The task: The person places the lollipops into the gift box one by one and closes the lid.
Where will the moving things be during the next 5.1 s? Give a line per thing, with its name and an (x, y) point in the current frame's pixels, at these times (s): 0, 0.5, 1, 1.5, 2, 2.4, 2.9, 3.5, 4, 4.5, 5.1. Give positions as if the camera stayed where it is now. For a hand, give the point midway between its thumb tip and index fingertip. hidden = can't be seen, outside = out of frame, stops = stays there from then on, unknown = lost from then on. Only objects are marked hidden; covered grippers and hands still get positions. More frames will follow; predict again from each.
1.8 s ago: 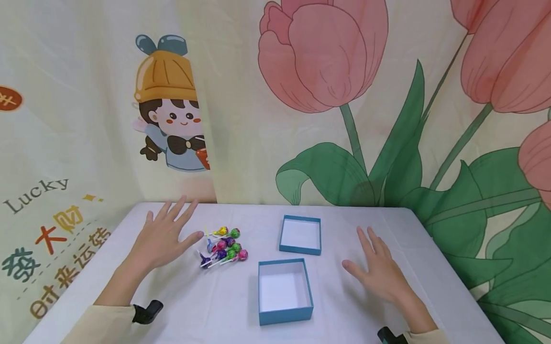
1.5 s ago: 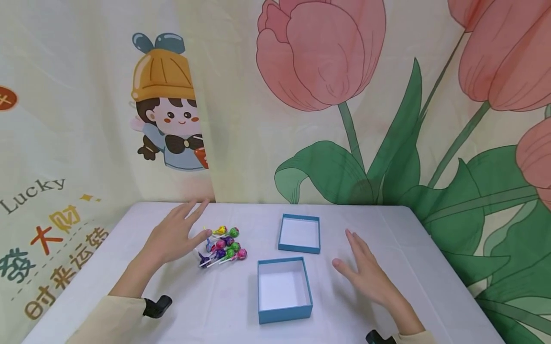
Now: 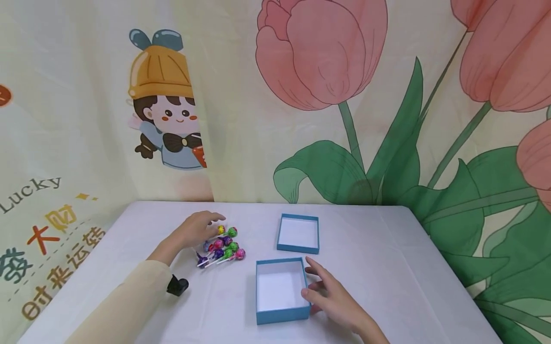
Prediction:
yellow lollipop: (220, 229) (221, 229) (220, 227) (221, 218) (225, 214) (240, 219) (263, 234) (281, 249) (288, 258) (292, 267) (293, 272)
left hand: (210, 223) (213, 226) (211, 226) (212, 219) (216, 215) (231, 220) (252, 235) (270, 248) (277, 258) (281, 265) (283, 269)

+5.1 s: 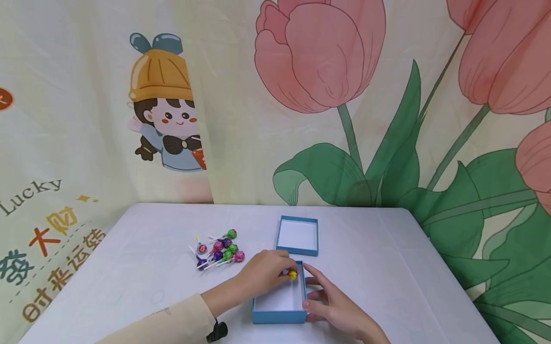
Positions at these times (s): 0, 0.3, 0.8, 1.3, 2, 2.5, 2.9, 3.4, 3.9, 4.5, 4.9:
green lollipop: (231, 234) (231, 234) (231, 234) (231, 234) (231, 234) (231, 234) (231, 234) (231, 233) (231, 231) (240, 229) (251, 233)
left hand: (282, 271) (281, 274) (282, 276) (282, 274) (250, 234) (225, 223) (222, 227) (219, 230) (220, 229) (229, 227) (238, 232)

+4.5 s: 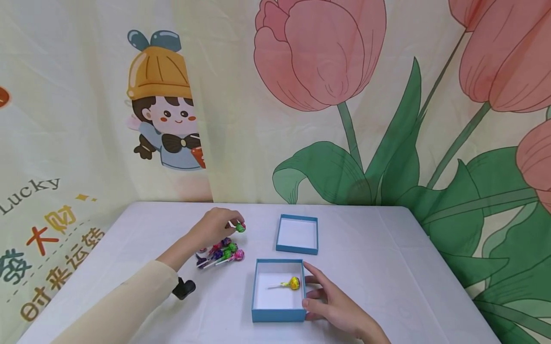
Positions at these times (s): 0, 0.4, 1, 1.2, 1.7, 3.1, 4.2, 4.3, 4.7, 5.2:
green lollipop: (239, 227) (250, 232) (271, 247) (275, 254) (287, 272) (294, 288) stops
left hand: (228, 226) (238, 231) (257, 245) (262, 253) (275, 268) (282, 281) (275, 267) (272, 262) (253, 239) (228, 224)

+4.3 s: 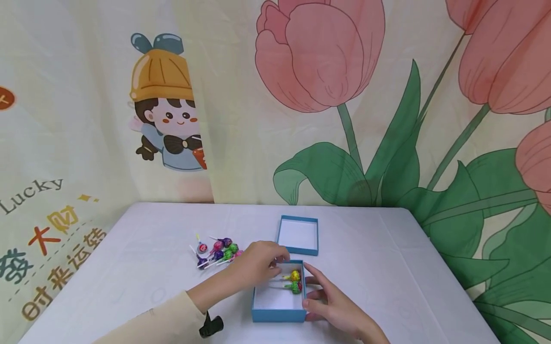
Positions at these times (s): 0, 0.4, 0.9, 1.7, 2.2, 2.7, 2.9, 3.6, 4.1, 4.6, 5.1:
purple lollipop: (226, 243) (226, 243) (226, 243) (226, 243) (228, 242) (228, 240) (230, 238) (234, 231) (243, 233) (258, 242) (274, 257)
left hand: (272, 263) (254, 240) (229, 225) (218, 232) (219, 239) (220, 240) (221, 237) (224, 231) (233, 233) (248, 242) (263, 256)

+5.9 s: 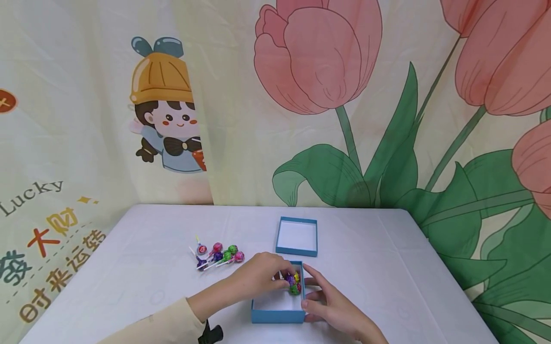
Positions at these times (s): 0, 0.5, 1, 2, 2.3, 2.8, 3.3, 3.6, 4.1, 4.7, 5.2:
purple lollipop: (290, 279) (294, 290) (296, 295) (294, 299) (293, 307) stops
left hand: (279, 277) (283, 288) (284, 292) (280, 288) (268, 269) (235, 238) (206, 235) (199, 239) (195, 245) stops

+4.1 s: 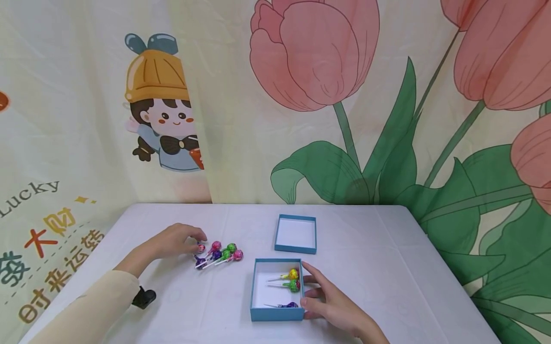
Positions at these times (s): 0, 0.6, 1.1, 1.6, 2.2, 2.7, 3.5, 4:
pink and white lollipop: (201, 248) (197, 250) (199, 248) (211, 238) (251, 248) (283, 275) (295, 300) (295, 304)
left hand: (194, 244) (191, 250) (192, 247) (202, 237) (238, 248) (270, 274) (281, 297) (280, 300)

